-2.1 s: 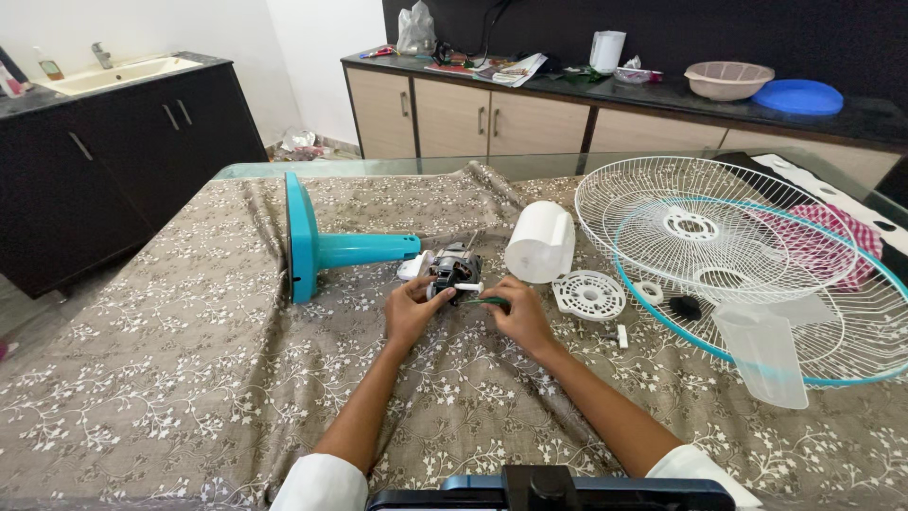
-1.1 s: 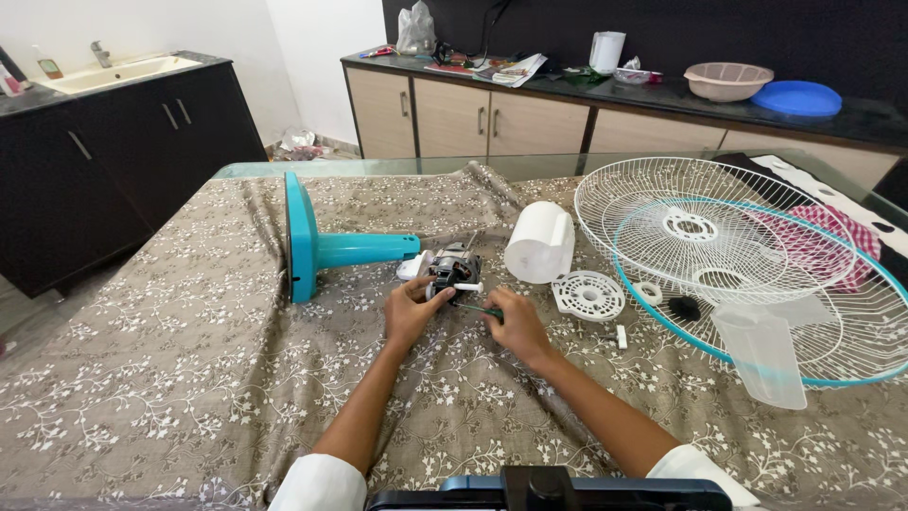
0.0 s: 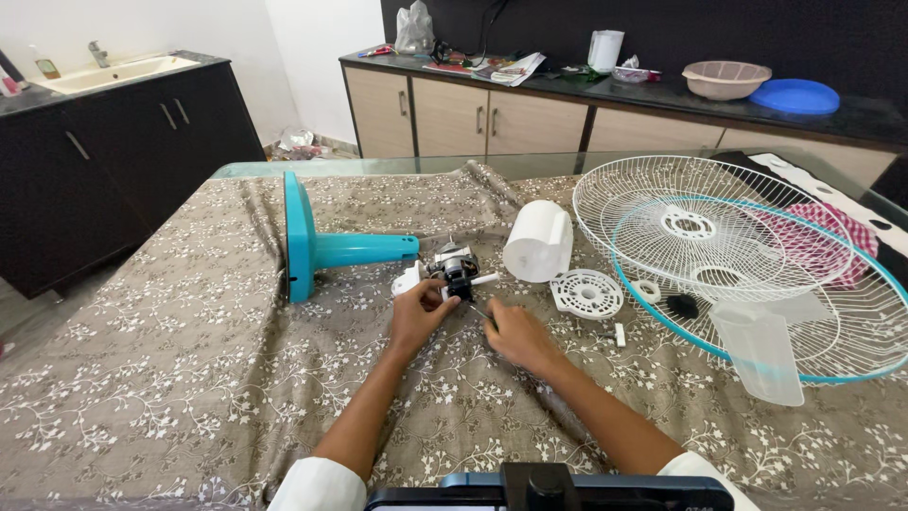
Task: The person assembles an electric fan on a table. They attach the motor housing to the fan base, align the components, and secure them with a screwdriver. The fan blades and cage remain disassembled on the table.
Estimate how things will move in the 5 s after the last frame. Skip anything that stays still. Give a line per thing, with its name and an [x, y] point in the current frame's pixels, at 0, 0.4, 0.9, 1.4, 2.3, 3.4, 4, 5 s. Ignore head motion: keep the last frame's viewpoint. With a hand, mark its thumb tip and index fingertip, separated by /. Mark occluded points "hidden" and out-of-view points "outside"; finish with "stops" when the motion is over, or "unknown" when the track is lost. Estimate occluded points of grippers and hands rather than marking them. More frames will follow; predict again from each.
right hand: [487, 321]/[492, 322] [483, 320]/[493, 319] [481, 320]/[487, 324] [481, 317]/[490, 319] [481, 317]/[490, 319] [476, 311]/[482, 309] stops

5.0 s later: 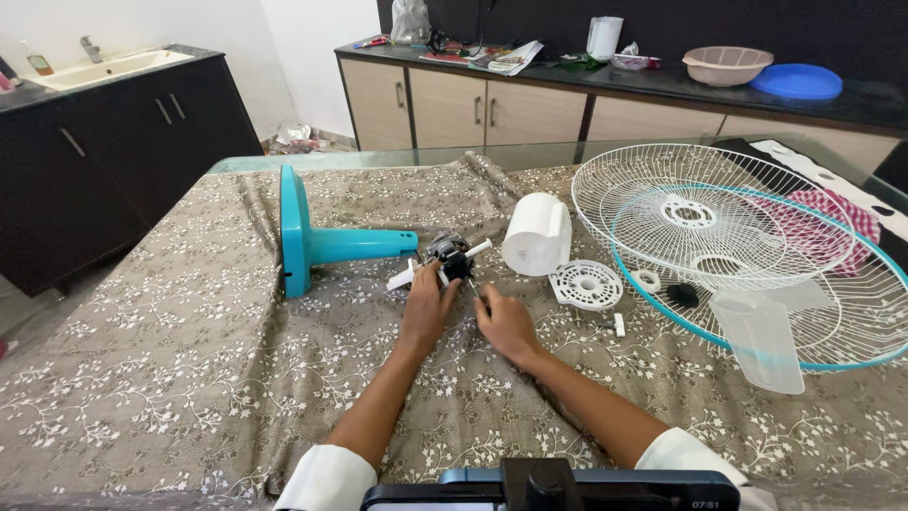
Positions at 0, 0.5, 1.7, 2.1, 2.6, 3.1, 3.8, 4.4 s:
right hand: [477, 298]/[480, 301] [480, 298]/[482, 298] [485, 303]/[481, 301] [483, 301]/[478, 294] [481, 304]/[476, 292] [489, 300]/[481, 288] [486, 291]/[483, 286] [480, 294]/[475, 283]

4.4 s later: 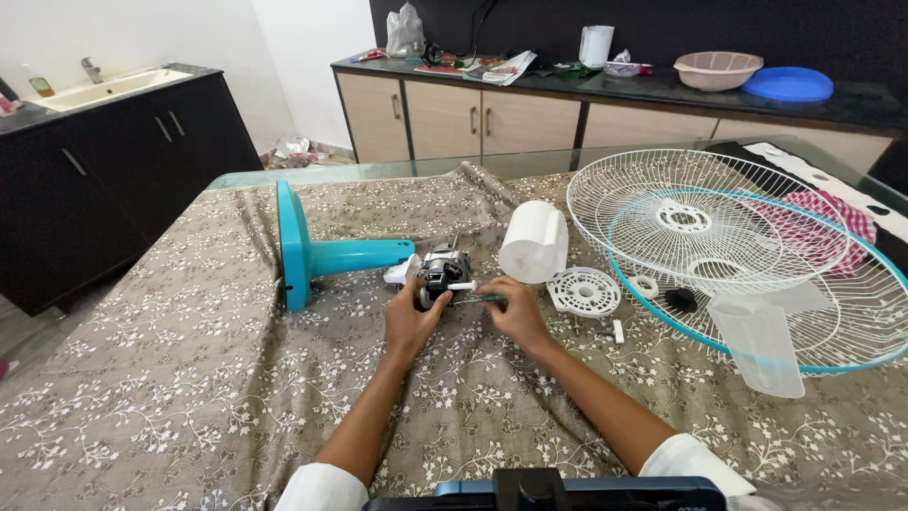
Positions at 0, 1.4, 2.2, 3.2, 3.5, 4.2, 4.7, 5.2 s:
left hand: [450, 294]/[427, 287] [448, 294]/[425, 287] [448, 295]/[428, 288] [437, 295]/[437, 288] [436, 296]/[435, 291] [429, 297]/[432, 289] [437, 320]/[428, 307] [436, 316]/[437, 304]
right hand: [478, 305]/[473, 295] [478, 302]/[485, 311] [486, 314]/[484, 305] [481, 289]/[477, 281] [479, 287]/[476, 284] [475, 285]/[473, 288] [463, 322]/[474, 306] [468, 316]/[475, 312]

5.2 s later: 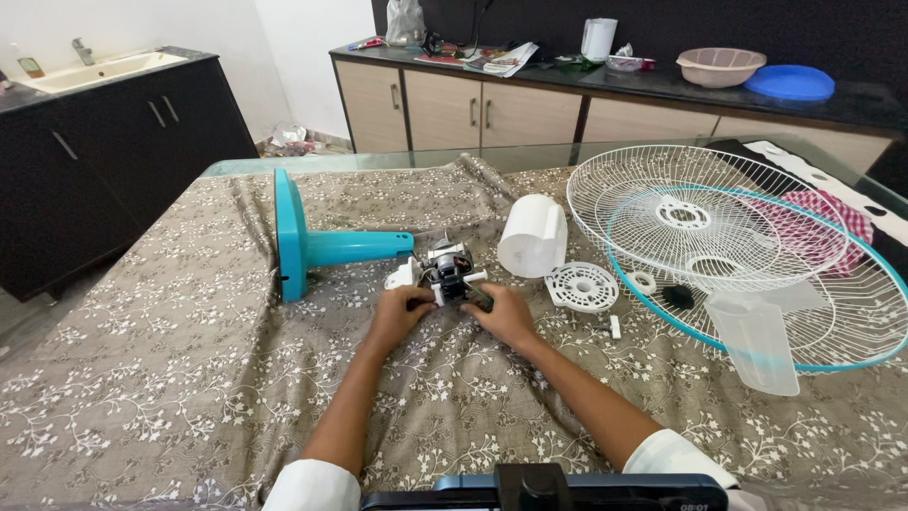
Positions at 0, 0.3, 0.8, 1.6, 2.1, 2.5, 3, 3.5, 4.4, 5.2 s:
green-handled screwdriver: [480, 295] [483, 292] [483, 289] [492, 269] [501, 266] [496, 265] [493, 287] stops
teal fan base: [315, 243] [315, 243] [315, 243] [291, 254] stops
left hand: [433, 308]/[434, 296] [440, 303]/[443, 296] [408, 296]/[405, 265] [419, 272]/[410, 262] [458, 306]/[426, 258] [444, 316]/[442, 257] [438, 311]/[430, 252] [442, 317]/[445, 259] [440, 315]/[447, 260] [455, 315]/[448, 261]
right hand: [465, 308]/[473, 305] [475, 298]/[475, 300] [475, 304]/[478, 289] [480, 272]/[479, 268] [493, 264]/[484, 269] [489, 270]/[487, 253] [492, 299]/[488, 287] [499, 290]/[500, 287] [501, 293]/[498, 300] [497, 293]/[498, 291]

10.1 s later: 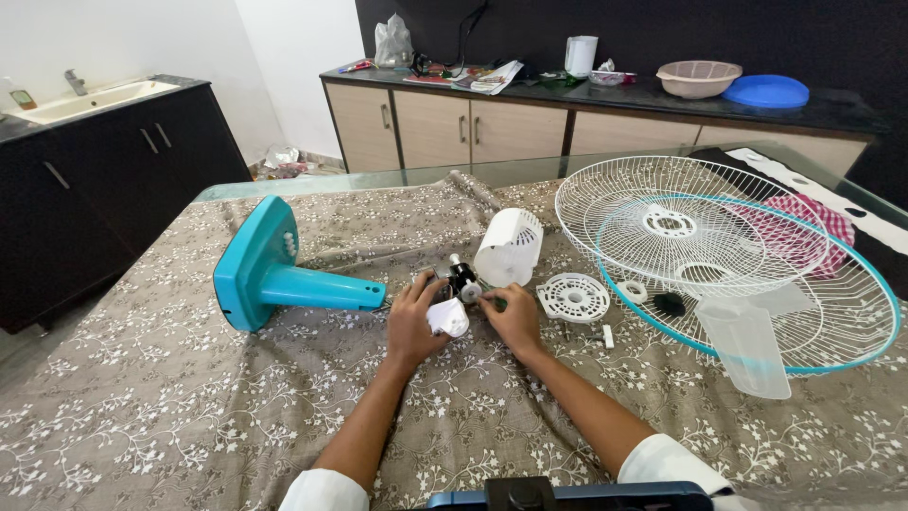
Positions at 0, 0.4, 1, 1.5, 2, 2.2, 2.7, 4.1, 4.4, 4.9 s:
fan motor assembly with white bracket: [454, 292] [454, 291] [453, 289] [443, 282] [440, 281] [440, 283] [436, 284] [448, 289] [449, 288] [442, 285]
green-handled screwdriver: [495, 299] [491, 299] [487, 303] [514, 306] [506, 281] [499, 285] [482, 307] [495, 294] [493, 294] [489, 303]
left hand: [449, 329]/[443, 281] [446, 330]/[442, 280] [446, 327]/[439, 278] [447, 317]/[427, 271] [443, 309]/[428, 269] [440, 311]/[429, 274] [435, 316]/[424, 274] [439, 320]/[435, 285] [442, 313]/[442, 286] [450, 306]/[418, 270]
right hand: [479, 303]/[485, 297] [478, 303]/[483, 302] [475, 304]/[479, 303] [506, 322]/[510, 315] [506, 298]/[493, 289] [491, 301]/[483, 292] [467, 318]/[471, 307] [472, 297]/[477, 293] [473, 295]/[477, 290] [475, 303]/[478, 303]

